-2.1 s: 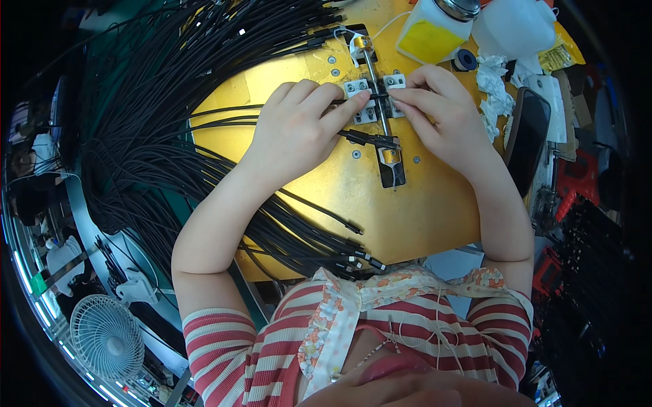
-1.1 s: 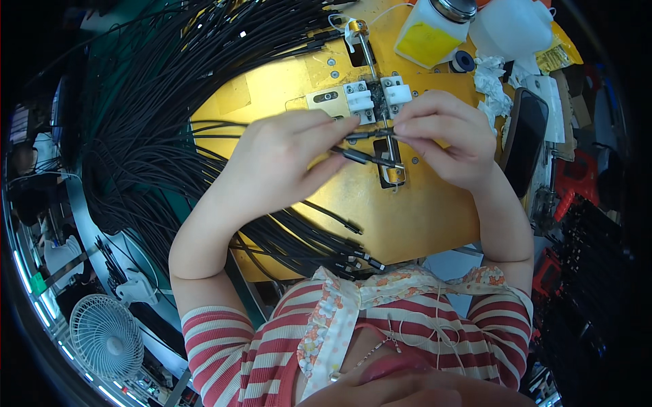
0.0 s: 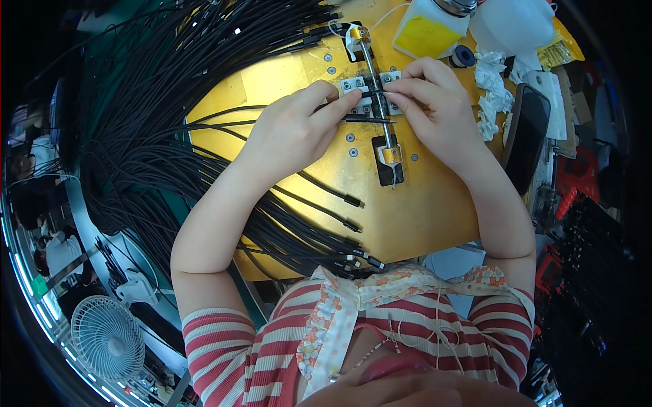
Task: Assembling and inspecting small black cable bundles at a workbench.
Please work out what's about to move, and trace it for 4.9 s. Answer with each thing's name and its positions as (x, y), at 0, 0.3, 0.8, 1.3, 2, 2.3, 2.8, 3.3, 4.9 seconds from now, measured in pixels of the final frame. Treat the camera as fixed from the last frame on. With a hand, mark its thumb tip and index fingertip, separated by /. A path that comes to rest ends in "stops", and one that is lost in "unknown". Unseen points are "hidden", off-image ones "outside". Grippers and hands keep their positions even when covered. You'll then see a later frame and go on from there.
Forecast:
bunch of black braided USB cables: (357, 114) (355, 118) (359, 115) (362, 136) (369, 93) (369, 95) (353, 96) (330, 237) hidden
left hand: (329, 120)/(360, 97) (333, 124)/(357, 97) (334, 123)/(354, 99) (346, 149)/(353, 132) (327, 120)/(357, 94) (319, 119)/(356, 94) (321, 123)/(343, 96) (319, 227)/(317, 211) (330, 122)/(355, 94)
right hand: (393, 97)/(394, 89) (399, 107)/(399, 98) (396, 120)/(394, 111) (397, 137)/(398, 128) (391, 97)/(391, 90) (393, 101)/(392, 92) (396, 111)/(390, 99) (399, 105)/(397, 98) (392, 96)/(393, 88)

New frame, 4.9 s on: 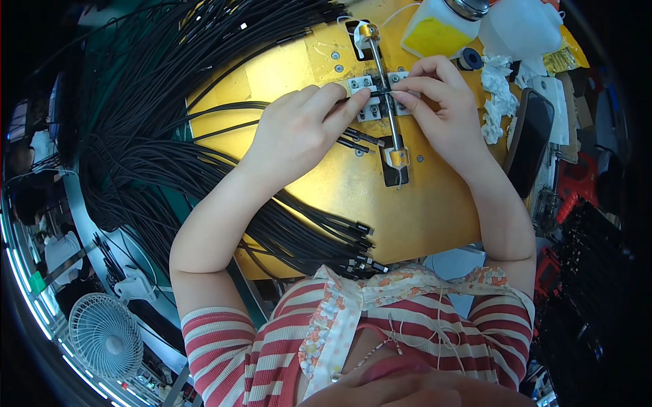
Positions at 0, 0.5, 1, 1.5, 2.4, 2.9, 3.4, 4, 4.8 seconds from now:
bunch of black braided USB cables: (354, 134) (353, 138) (359, 120) (361, 144) (346, 136) (358, 125) (377, 101) (374, 94) (324, 94)
left hand: (335, 121)/(361, 94) (335, 126)/(364, 97) (334, 122)/(360, 98) (347, 153)/(362, 131) (332, 125)/(369, 94) (331, 125)/(364, 95) (334, 123)/(367, 97) (331, 119)/(363, 95) (318, 118)/(329, 99)
right hand: (398, 97)/(399, 89) (385, 147)/(381, 135) (401, 127)/(399, 118) (399, 146)/(398, 138) (388, 129)/(391, 112) (404, 133)/(402, 124) (408, 101)/(405, 94) (403, 104)/(403, 93) (403, 111)/(402, 101)

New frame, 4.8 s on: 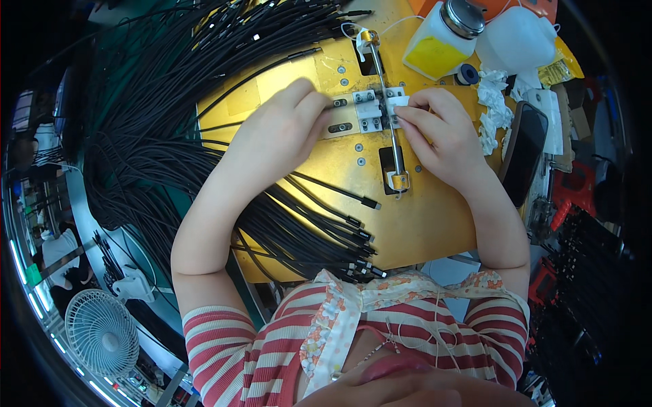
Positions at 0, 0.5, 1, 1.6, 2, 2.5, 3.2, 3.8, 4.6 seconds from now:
single black braided USB cable: (255, 74) (281, 78) (294, 89) (338, 117) (346, 113) (344, 115) (334, 117) hidden hidden
left hand: (325, 128)/(335, 111) (268, 87)/(264, 74) (283, 100)/(280, 86) (346, 132)/(369, 108) (346, 131)/(372, 109) (345, 131)/(374, 107) (339, 132)/(371, 110) (262, 72)/(268, 41) (339, 150)/(359, 128)
right hand: (404, 124)/(403, 114) (404, 124)/(404, 114) (409, 117)/(408, 107) (409, 120)/(408, 111) (409, 109)/(405, 102) (406, 115)/(406, 106) (412, 128)/(404, 113) (412, 121)/(412, 112) (404, 149)/(399, 125)

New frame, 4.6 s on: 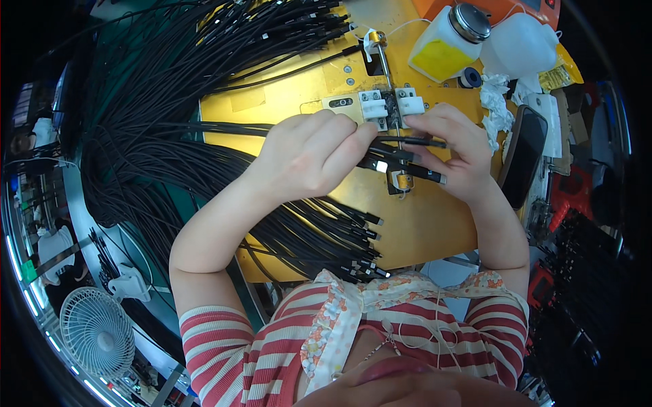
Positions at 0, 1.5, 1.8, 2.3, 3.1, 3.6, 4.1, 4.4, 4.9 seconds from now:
bunch of black braided USB cables: (377, 152) (358, 145) (360, 142) (362, 137) (354, 136) (354, 138) (352, 135) (332, 119) (341, 189)
left hand: (345, 148)/(367, 126) (347, 140)/(372, 113) (343, 136)/(370, 111) (340, 143)/(381, 115) (327, 139)/(376, 108) (326, 139)/(374, 109) (324, 140)/(370, 109) (321, 133)/(348, 90) (327, 164)/(335, 155)
right hand: (409, 149)/(406, 125) (402, 156)/(401, 144) (411, 135)/(406, 125) (412, 118)/(410, 112) (407, 110)/(407, 104) (414, 125)/(411, 112) (413, 146)/(415, 136) (416, 141)/(418, 132) (425, 156)/(427, 149)

